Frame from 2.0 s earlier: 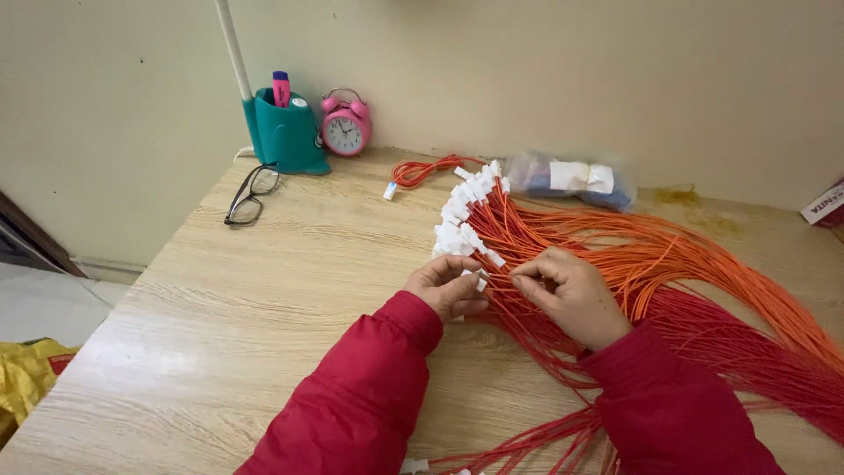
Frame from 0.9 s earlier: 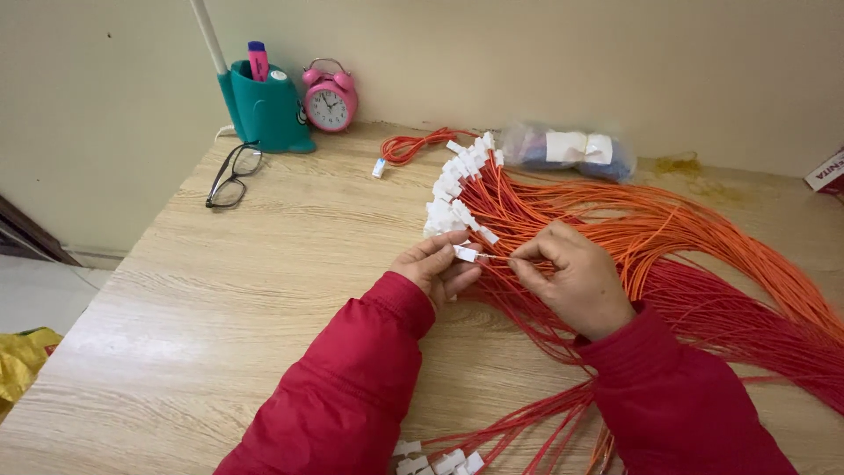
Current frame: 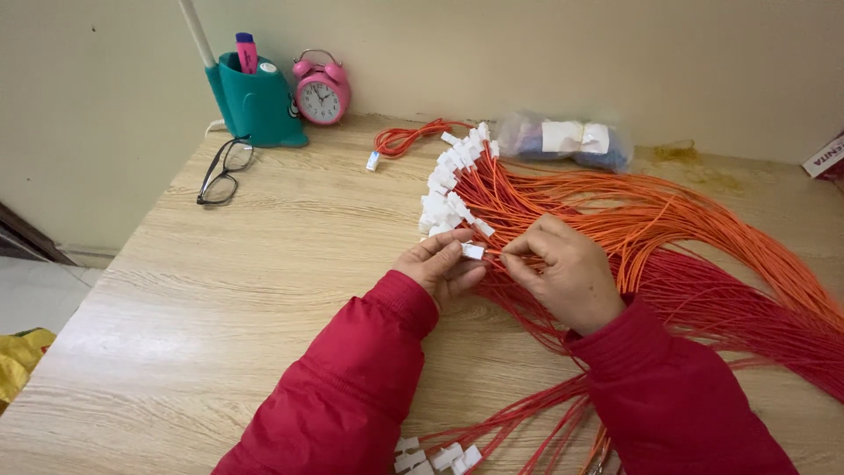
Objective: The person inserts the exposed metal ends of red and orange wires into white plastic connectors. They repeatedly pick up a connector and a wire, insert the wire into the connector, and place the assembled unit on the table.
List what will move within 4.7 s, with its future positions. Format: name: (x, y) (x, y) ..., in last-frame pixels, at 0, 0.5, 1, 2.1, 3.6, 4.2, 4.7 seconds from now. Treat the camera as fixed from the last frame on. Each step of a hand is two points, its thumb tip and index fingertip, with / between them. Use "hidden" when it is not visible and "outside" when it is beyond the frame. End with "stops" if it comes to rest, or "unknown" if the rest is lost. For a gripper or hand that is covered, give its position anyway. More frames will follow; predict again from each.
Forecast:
white connector on red wire: (472, 251) (472, 252) (473, 251) (474, 255) (457, 256) (456, 259) hidden
bunch of red wires with white connectors: (491, 422) (491, 422) (491, 422) (491, 422) (479, 413) (472, 419) (480, 415)
left hand: (462, 245)/(470, 236) (464, 245)/(470, 235) (463, 246)/(470, 235) (465, 250)/(472, 239) (449, 236)/(457, 225) (449, 239)/(456, 230) (447, 298)/(457, 286)
right hand: (506, 254)/(505, 256) (503, 256)/(502, 258) (508, 259)/(509, 257) (503, 261)/(501, 262) (512, 392)/(513, 389) (519, 439)/(516, 429) (531, 401)/(535, 396)

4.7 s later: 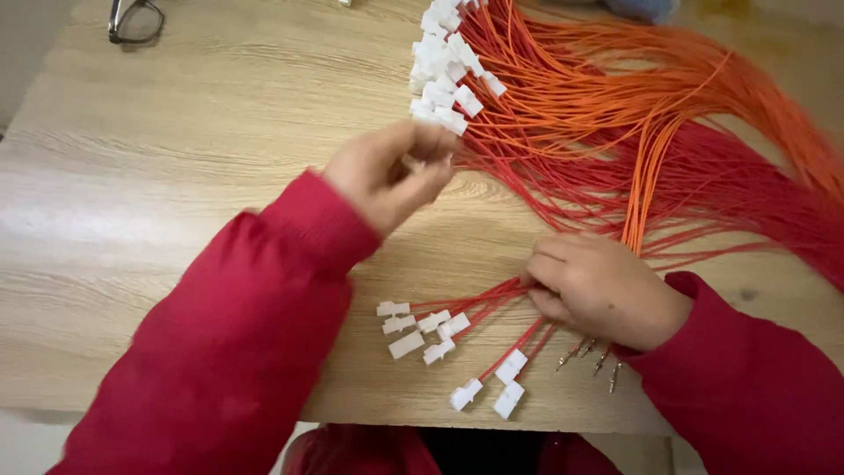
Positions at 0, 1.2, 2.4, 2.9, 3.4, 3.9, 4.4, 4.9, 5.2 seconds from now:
bunch of red wires with white connectors: (477, 302) (519, 258) hidden hidden hidden hidden hidden hidden hidden
bunch of orange wires with metal tips: (636, 224) (636, 224) (636, 224) (700, 254) (737, 247) (673, 242) (689, 264) (692, 149) (692, 149)
orange wire with metal tip: hidden hidden hidden hidden hidden (598, 181) (553, 208) (543, 200) (521, 183)
left hand: (448, 170)/(460, 155) (406, 293)/(398, 256) (417, 224)/(409, 199) (508, 231)/(519, 190) (677, 136)/(624, 148) (637, 140)/(602, 143) (604, 184)/(598, 191) (527, 215)/(522, 203) (471, 208)/(477, 199)
right hand: (530, 288)/(535, 282) (596, 255)/(573, 248) (644, 201)/(658, 189) (639, 188)/(676, 139) (670, 187)/(632, 176) (635, 198)/(621, 195) (667, 204)/(651, 202) (569, 190)/(557, 169) (564, 165)/(561, 176)

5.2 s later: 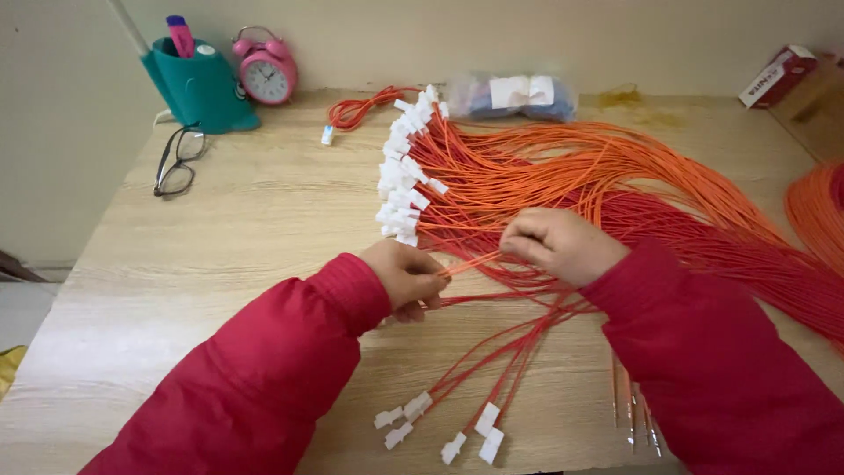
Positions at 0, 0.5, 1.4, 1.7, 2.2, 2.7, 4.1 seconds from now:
white connector on red wire: hidden hidden (389, 298) (386, 299) (396, 280) (426, 218) (428, 221)
orange wire with metal tip: (475, 260) (454, 245) (444, 236) (443, 248) (443, 243) (453, 225) (452, 223)
orange wire with metal tip: (475, 265) (466, 260) (450, 250) (457, 269) (451, 268) (454, 247) (454, 247)
left hand: (440, 285)/(446, 277) (451, 248)/(455, 247) (385, 306)/(396, 289) (386, 288)/(390, 284) (388, 283)/(396, 272) (417, 215)/(423, 205) (415, 216)/(423, 211)
right hand: (502, 243)/(504, 250) (455, 239)/(459, 246) (453, 242)/(452, 242) (448, 255)/(443, 251) (450, 250)/(447, 245) (464, 223)/(459, 230) (467, 229)/(460, 228)

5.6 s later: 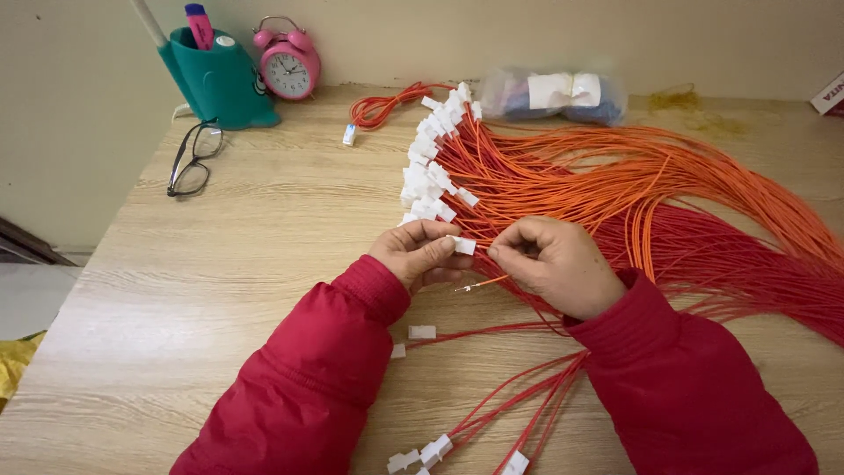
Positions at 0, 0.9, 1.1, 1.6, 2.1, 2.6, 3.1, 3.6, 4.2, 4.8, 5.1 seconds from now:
white connector on red wire: (463, 245) (467, 248) (458, 238) (440, 235) hidden hidden hidden hidden hidden hidden hidden
white connector on red wire: (422, 332) (422, 332) (422, 332) (422, 332) (421, 322) (445, 241) (451, 244) (452, 246) (459, 249) stops
orange wire with metal tip: (488, 282) (488, 282) (479, 282) (459, 283) (474, 266) (491, 234) (491, 243) (491, 245) stops
left hand: (454, 244)/(457, 234) (459, 247)/(463, 234) (446, 236)/(449, 224) (435, 232)/(432, 220) (427, 336)/(422, 308) (451, 248)/(450, 228) (452, 247)/(456, 229) (451, 249)/(455, 231) (459, 252)/(463, 234) (460, 251)/(464, 230) (458, 246)/(465, 227)
right hand: (497, 254)/(494, 255) (494, 256)/(488, 257) (493, 250)/(485, 236) (469, 273)/(469, 275) (484, 256)/(480, 265) (500, 234)/(495, 237) (504, 241)/(502, 253) (502, 248)/(500, 253) (500, 251)/(500, 258) stops

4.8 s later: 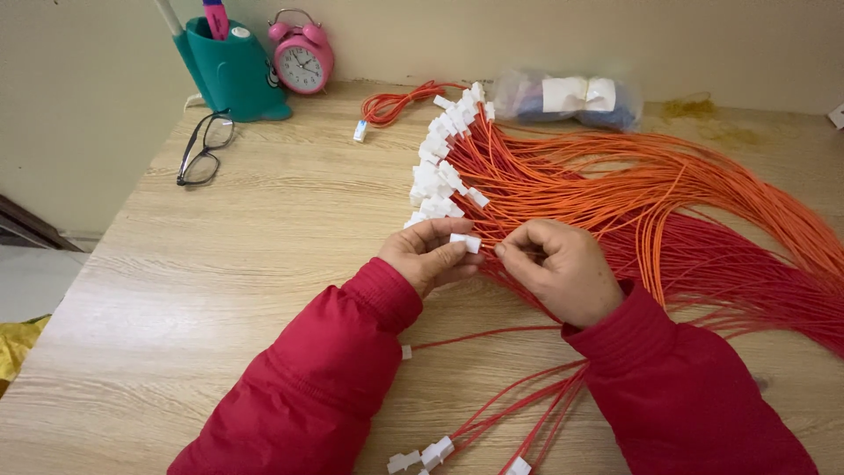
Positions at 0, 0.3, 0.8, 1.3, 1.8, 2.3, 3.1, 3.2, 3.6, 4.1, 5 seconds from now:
bunch of orange wires with metal tips: (649, 264) (649, 264) (649, 264) (649, 264) (649, 264) (672, 366) (657, 331) (650, 251) stops
white connector on red wire: (466, 243) (468, 243) (470, 242) (439, 270) (439, 270) hidden hidden hidden hidden hidden hidden
white connector on red wire: (406, 352) (406, 352) (406, 352) (406, 352) (402, 326) (471, 255) (459, 258) (456, 255) (439, 236) (447, 240) (451, 220)
orange wire with metal tip: (491, 247) (491, 247) (489, 243) (477, 261) hidden hidden hidden hidden hidden hidden hidden
orange wire with metal tip: hidden hidden hidden hidden hidden hidden (600, 254) (554, 253) (472, 214) (467, 233) (489, 219)
left hand: (465, 248)/(470, 227) (463, 242)/(471, 224) (464, 246)/(471, 224) (411, 358)/(418, 311) (384, 338)/(390, 328) (471, 264)/(476, 242) (465, 264)/(470, 245) (463, 259)/(469, 243) (451, 240)/(454, 221) (453, 237)/(453, 230) (438, 215)/(449, 210)
right hand: (502, 251)/(501, 257) (506, 249)/(503, 257) (500, 243)/(493, 249) (513, 236)/(504, 223) (671, 301)/(661, 295) (662, 342)/(649, 335) (642, 257)/(638, 253) (591, 246)/(584, 241) (483, 214)/(470, 220) (474, 238)/(469, 236) (502, 219)/(503, 233)

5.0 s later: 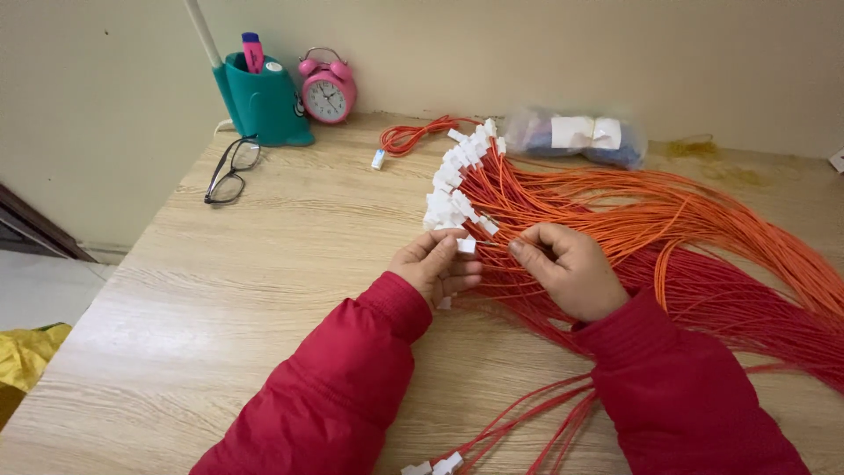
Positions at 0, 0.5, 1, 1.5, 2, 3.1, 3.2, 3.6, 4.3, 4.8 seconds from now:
white connector on red wire: (466, 244) (463, 245) (461, 256) (467, 260) (474, 266) (438, 304) stops
orange wire with metal tip: (502, 244) (500, 250) (496, 261) (496, 263) (494, 268) (473, 309) hidden hidden hidden hidden
white connector on red wire: (415, 468) (415, 468) (415, 468) (415, 468) (415, 468) (415, 468) (415, 468) (414, 458) (467, 404) (461, 259)
left hand: (453, 239)/(463, 234) (450, 233)/(460, 237) (452, 233)/(454, 247) (461, 234)/(456, 259) (471, 240)/(464, 263) (439, 429)/(436, 388) outside/(441, 425) (443, 469)/(435, 444) (484, 409)/(473, 415) (480, 265)/(474, 255)
right hand: (515, 245)/(515, 258) (514, 251)/(512, 263) (513, 264)/(512, 267) (511, 265)/(509, 268) (508, 265)/(503, 271) (524, 228)/(514, 219) (524, 231)/(515, 221) (530, 226)/(530, 231) (528, 237)/(529, 241) (511, 276)/(507, 285)

